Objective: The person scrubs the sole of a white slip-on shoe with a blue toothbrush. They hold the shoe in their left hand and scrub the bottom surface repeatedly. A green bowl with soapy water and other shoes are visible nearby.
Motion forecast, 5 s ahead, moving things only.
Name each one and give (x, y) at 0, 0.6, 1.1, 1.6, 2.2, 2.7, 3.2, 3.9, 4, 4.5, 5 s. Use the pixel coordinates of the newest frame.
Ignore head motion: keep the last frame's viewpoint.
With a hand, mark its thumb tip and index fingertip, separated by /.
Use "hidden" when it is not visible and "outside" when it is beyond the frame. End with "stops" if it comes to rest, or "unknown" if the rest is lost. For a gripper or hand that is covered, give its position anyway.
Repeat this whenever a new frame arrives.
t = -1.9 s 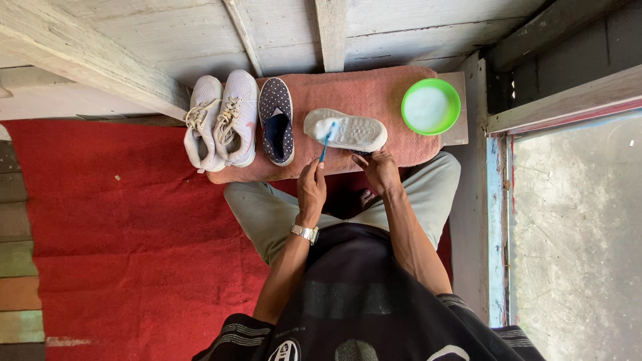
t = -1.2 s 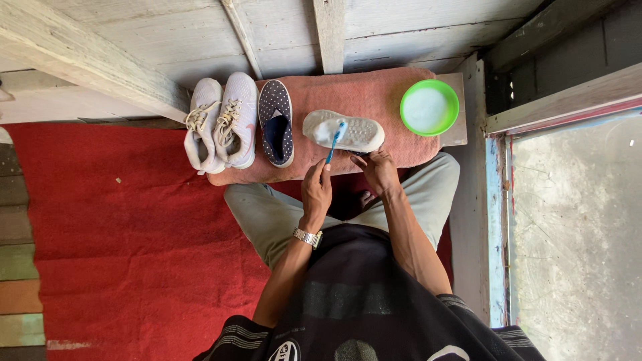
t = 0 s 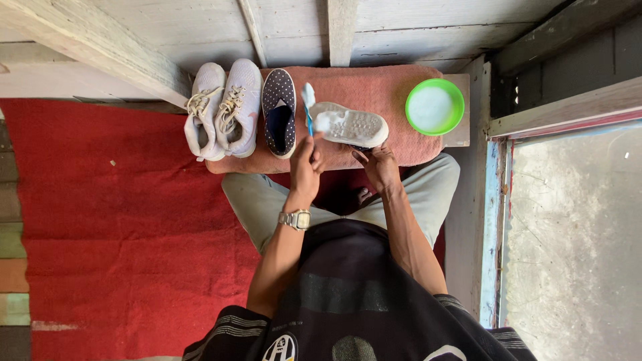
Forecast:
navy polka-dot slip-on shoe with white sole: (349, 126) (354, 123) (378, 97) (389, 86) (362, 100) (350, 110) (350, 116) (351, 121) stops
blue toothbrush: (310, 122) (286, 81) (292, 84) (306, 98) (330, 124) (330, 129) (330, 129) (328, 134) (326, 135) (315, 139) (344, 139)
left hand: (311, 136)/(322, 132) (287, 100)/(302, 91) (294, 102)/(308, 96) (306, 117)/(312, 111) (325, 138)/(326, 131) (326, 142)/(327, 136) (326, 144)/(328, 137) (325, 145)/(325, 138) (324, 147)/(324, 141) (314, 152)/(313, 146) (339, 156)/(340, 146)
right hand: (375, 140)/(369, 130) (382, 135)/(375, 125) (412, 122)/(403, 107) (421, 119)/(420, 99) (397, 119)/(391, 103) (387, 122)/(376, 113) (384, 126)/(373, 120) stops

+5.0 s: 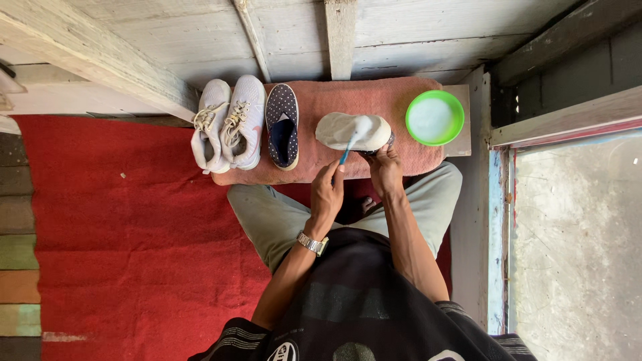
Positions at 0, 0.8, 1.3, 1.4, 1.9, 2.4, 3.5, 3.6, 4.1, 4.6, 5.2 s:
navy polka-dot slip-on shoe with white sole: (354, 133) (353, 135) (353, 138) (352, 135) (356, 120) (358, 120) (354, 129) (352, 126) stops
blue toothbrush: (346, 151) (338, 155) (338, 157) (339, 155) (320, 150) (321, 152) (325, 157) (324, 156) (314, 155) (314, 153) (339, 138)
left hand: (341, 168)/(342, 159) (332, 170)/(332, 163) (331, 170)/(331, 163) (332, 168)/(332, 162) (317, 163)/(322, 157) (318, 165)/(323, 160) (322, 169)/(326, 164) (322, 168)/(326, 163) (312, 169)/(316, 163) (312, 164)/(320, 162) (339, 152)/(350, 150)
right hand: (383, 141)/(374, 133) (402, 139)/(377, 130) (389, 142)/(375, 134) (388, 143)/(375, 134) (373, 134)/(365, 135) (371, 138)/(366, 142) (361, 160)/(362, 156) (360, 155)/(361, 152) (350, 153)/(349, 156) (339, 157)/(338, 155) (366, 161)/(361, 158)

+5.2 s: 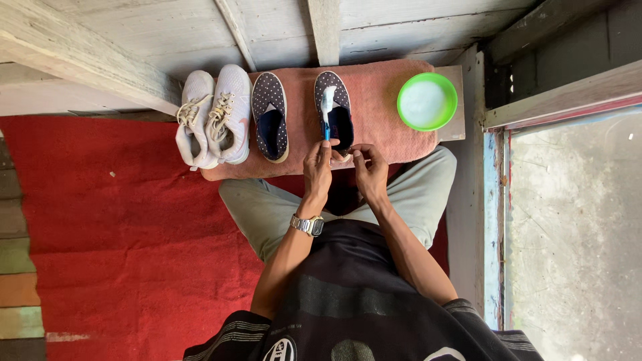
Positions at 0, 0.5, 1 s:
blue toothbrush: (327, 127) (341, 127) (427, 120)
left hand: (328, 142)/(340, 140) (347, 136)/(349, 133) (323, 153)/(329, 145)
right hand: (356, 150)/(352, 148) (343, 154)/(339, 157) (423, 139)/(424, 142)

